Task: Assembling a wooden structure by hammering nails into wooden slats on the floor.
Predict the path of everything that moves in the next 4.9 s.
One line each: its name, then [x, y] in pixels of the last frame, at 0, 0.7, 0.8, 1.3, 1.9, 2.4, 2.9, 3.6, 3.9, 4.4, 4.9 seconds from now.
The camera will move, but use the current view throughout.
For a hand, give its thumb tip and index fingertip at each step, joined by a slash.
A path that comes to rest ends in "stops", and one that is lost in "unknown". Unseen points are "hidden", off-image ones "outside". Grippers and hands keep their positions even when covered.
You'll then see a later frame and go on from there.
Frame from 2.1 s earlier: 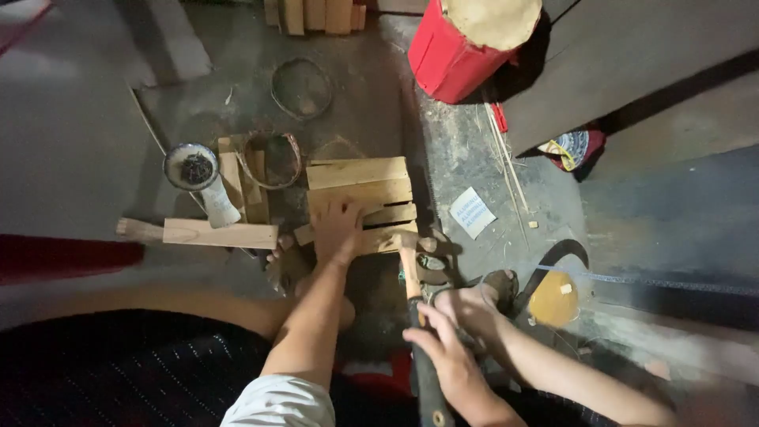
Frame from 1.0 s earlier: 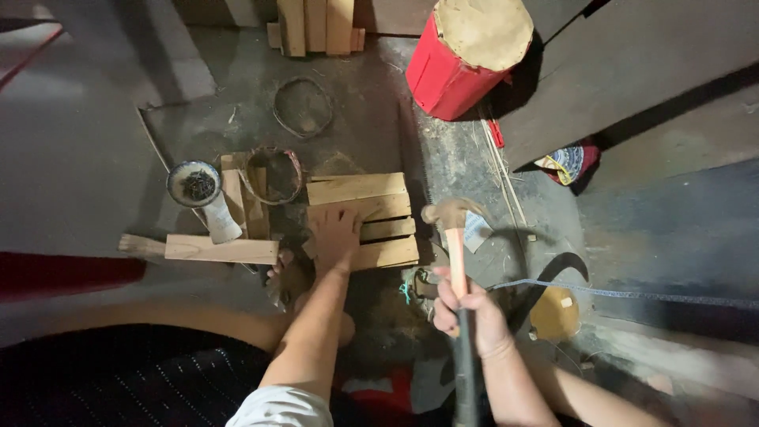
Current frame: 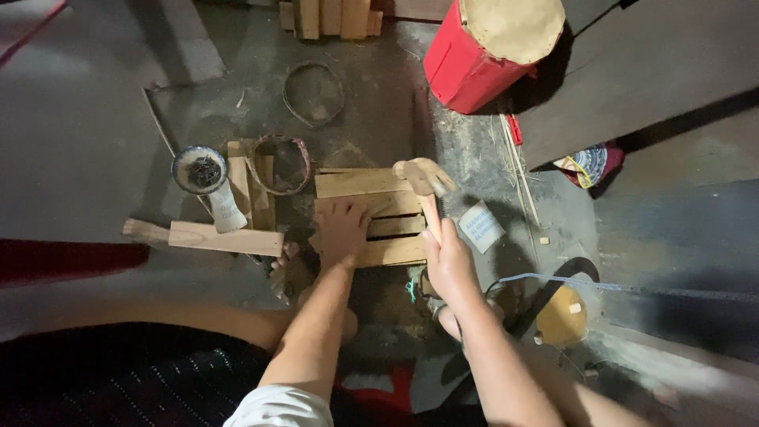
claw hammer with black grip: [438, 237] [435, 238] [448, 231] [453, 231] [460, 233] [454, 262] [436, 283] [437, 280] [451, 248] [464, 223] [462, 216]
narrow wooden slat: [349, 223] [347, 225] [348, 226] [348, 224] [350, 224] [350, 225] [400, 212] [357, 221] [356, 222] stops
left hand: [367, 218]/[362, 212] [367, 217]/[363, 212] [365, 218]/[363, 212] [366, 214]/[363, 210] [369, 215]/[365, 209] [366, 216]/[363, 207] [407, 199]/[416, 195] [369, 220]/[364, 210] stops
right hand: [429, 235]/[431, 238] [425, 243]/[429, 241] [435, 229]/[442, 236] [435, 227]/[444, 233] [444, 224]/[450, 238] [444, 254]/[447, 266] [425, 281]/[439, 278] [428, 278]/[432, 289] [442, 239]/[438, 252] [452, 208]/[453, 225] [450, 208]/[458, 222]

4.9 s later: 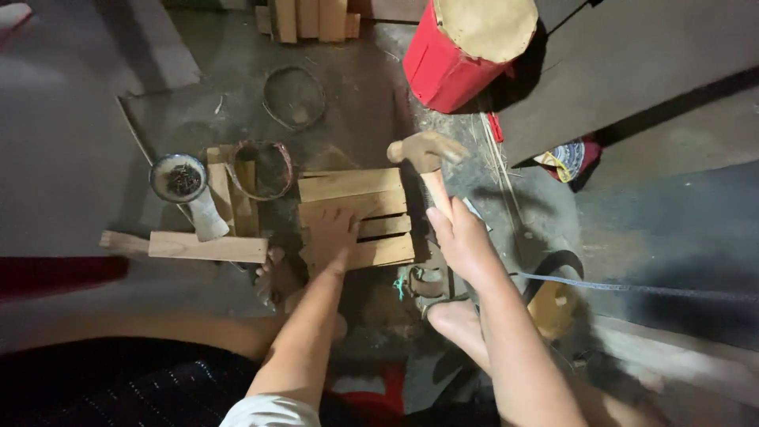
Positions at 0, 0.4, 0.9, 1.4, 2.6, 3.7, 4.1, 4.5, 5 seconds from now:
claw hammer with black grip: [447, 218] [438, 248] [419, 287] [396, 294] [436, 238] [437, 252] [425, 284] stops
narrow wooden slat: [339, 230] [339, 233] [379, 207] [404, 229] [353, 225] [354, 227] [358, 227] [370, 229] [354, 217]
left hand: [358, 222]/[352, 217] [358, 226]/[353, 219] [385, 196]/[386, 191] [408, 214]/[432, 217] [362, 227]/[358, 217] [364, 224]/[361, 218] [370, 235]/[371, 238] [382, 239]/[368, 240] [356, 224]/[350, 226]
right hand: [435, 210]/[443, 225] [427, 237]/[430, 254] [410, 290]/[422, 295] [398, 305]/[406, 296] [423, 233]/[431, 241] [429, 246]/[431, 256] [414, 283]/[423, 288] stops

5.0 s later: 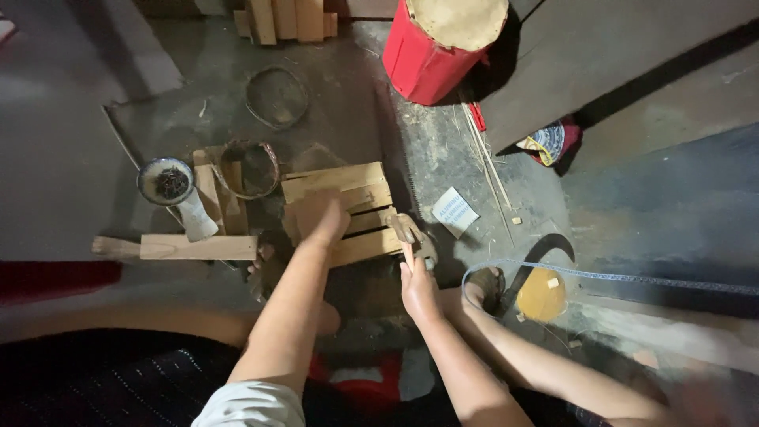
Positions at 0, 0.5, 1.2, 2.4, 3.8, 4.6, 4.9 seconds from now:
claw hammer with black grip: [412, 264] [412, 266] [389, 282] [380, 280] stops
narrow wooden slat: [337, 205] [356, 225] [322, 201] [386, 204] [397, 199] [377, 213] [376, 213]
hoop with red and white wrapping: [248, 170] [248, 170] [248, 170] [248, 170] [363, 155] [371, 166] [371, 167]
left hand: [340, 212]/[334, 214] [377, 223]/[364, 227] [334, 179]/[336, 181] [388, 195]/[378, 166] [342, 177]/[338, 170] [345, 183]/[341, 176] [343, 184]/[338, 174]
right hand: [401, 265]/[411, 268] [402, 267]/[414, 264] [398, 287]/[394, 279] [373, 248]/[399, 217] [407, 236]/[396, 228] [375, 243]/[394, 222] [373, 245]/[393, 221]

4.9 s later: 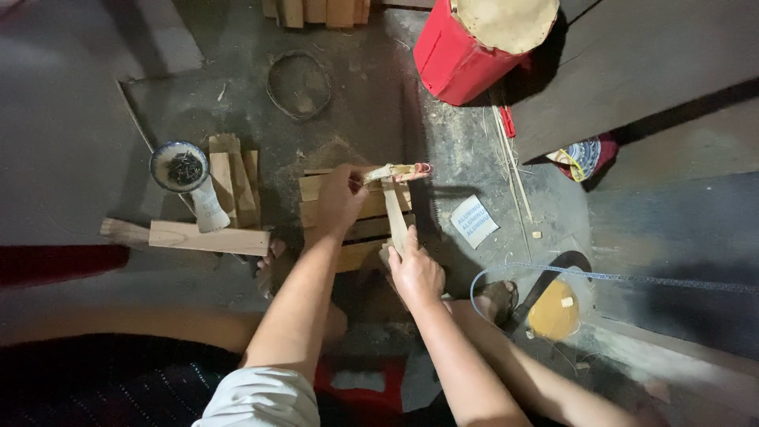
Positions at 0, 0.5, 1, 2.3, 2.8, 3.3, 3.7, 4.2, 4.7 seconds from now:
claw hammer with black grip: [401, 297] [401, 297] [401, 297] [435, 216] [419, 240] [414, 248] [422, 261] [428, 253] [429, 246]
narrow wooden slat: [396, 219] [391, 220] [384, 223] [377, 209] [358, 210] stops
hoop with red and white wrapping: [396, 173] [396, 174] [396, 173] [393, 171] [394, 191] [395, 196] [396, 204] stops
left hand: [365, 188]/[360, 176] [393, 212]/[387, 220] [387, 211]/[380, 219] [385, 208]/[370, 211] [365, 206]/[355, 200] [357, 213]/[350, 209] [357, 212]/[350, 209] [359, 214]/[351, 211] [356, 216]/[347, 219]
right hand: [390, 253]/[412, 229] [399, 257]/[408, 239] [413, 258]/[417, 272] [413, 188]/[418, 180] [403, 217]/[410, 209] [397, 223]/[403, 217] [406, 237]/[412, 233] [415, 236]/[424, 242] [416, 235]/[424, 238]

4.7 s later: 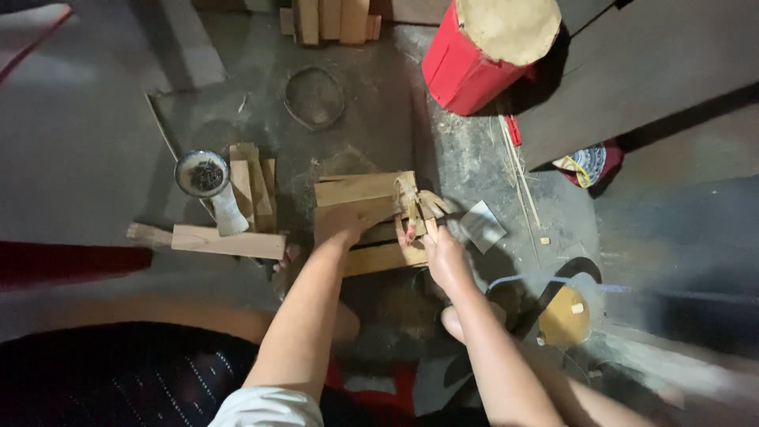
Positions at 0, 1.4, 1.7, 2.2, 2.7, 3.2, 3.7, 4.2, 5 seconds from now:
claw hammer with black grip: [439, 247] [442, 282] [419, 290] [450, 324] [450, 324] [450, 324] [425, 291] [453, 286] [436, 241]
narrow wooden slat: [369, 217] [368, 209] [400, 210] [444, 248] [460, 258] [454, 253] [377, 202] [368, 216] [366, 212]
hoop with red and white wrapping: [407, 211] [368, 152] [396, 143] [477, 177] [488, 181] [484, 178] [409, 178] [403, 200] [401, 203]
left hand: [368, 219]/[359, 222] [372, 195]/[368, 205] [406, 185]/[425, 218] [456, 217]/[468, 266] [474, 230]/[485, 285] [472, 225]/[476, 279] [376, 200]/[365, 211] [369, 219]/[362, 230] [357, 212]/[353, 225]
right hand: [426, 238]/[434, 240] [431, 276]/[438, 273] [424, 286]/[425, 273] [525, 214]/[534, 182] [522, 224]/[531, 200] [527, 220]/[530, 195] [417, 297]/[430, 266] [452, 277]/[442, 273] [430, 237]/[435, 244]

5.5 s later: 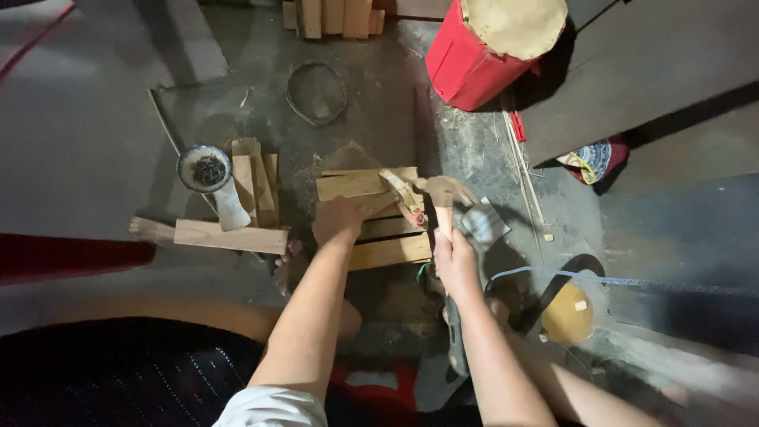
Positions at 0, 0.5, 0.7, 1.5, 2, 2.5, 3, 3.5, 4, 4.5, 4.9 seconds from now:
claw hammer with black grip: [447, 249] [451, 277] [448, 279] [436, 287] [437, 285] stops
narrow wooden slat: [369, 209] [360, 197] [373, 214] [377, 225] stops
hoop with red and white wrapping: [403, 198] [365, 154] [372, 160] [361, 178] [363, 179] [366, 177] [369, 178] stops
left hand: [366, 209]/[354, 214] [358, 202]/[355, 206] [380, 222]/[372, 219] [371, 222]/[342, 209] [374, 225]/[352, 210] [363, 217]/[352, 207] [361, 218]/[360, 217] [251, 186]/[248, 185] [211, 169]/[202, 164] [207, 172]/[202, 175] [209, 134]/[214, 135]
right hand: [440, 232]/[437, 249] [445, 274]/[453, 270] [441, 274]/[451, 270] [426, 288]/[441, 274] [428, 286]/[442, 273] [428, 284]/[443, 271] stops

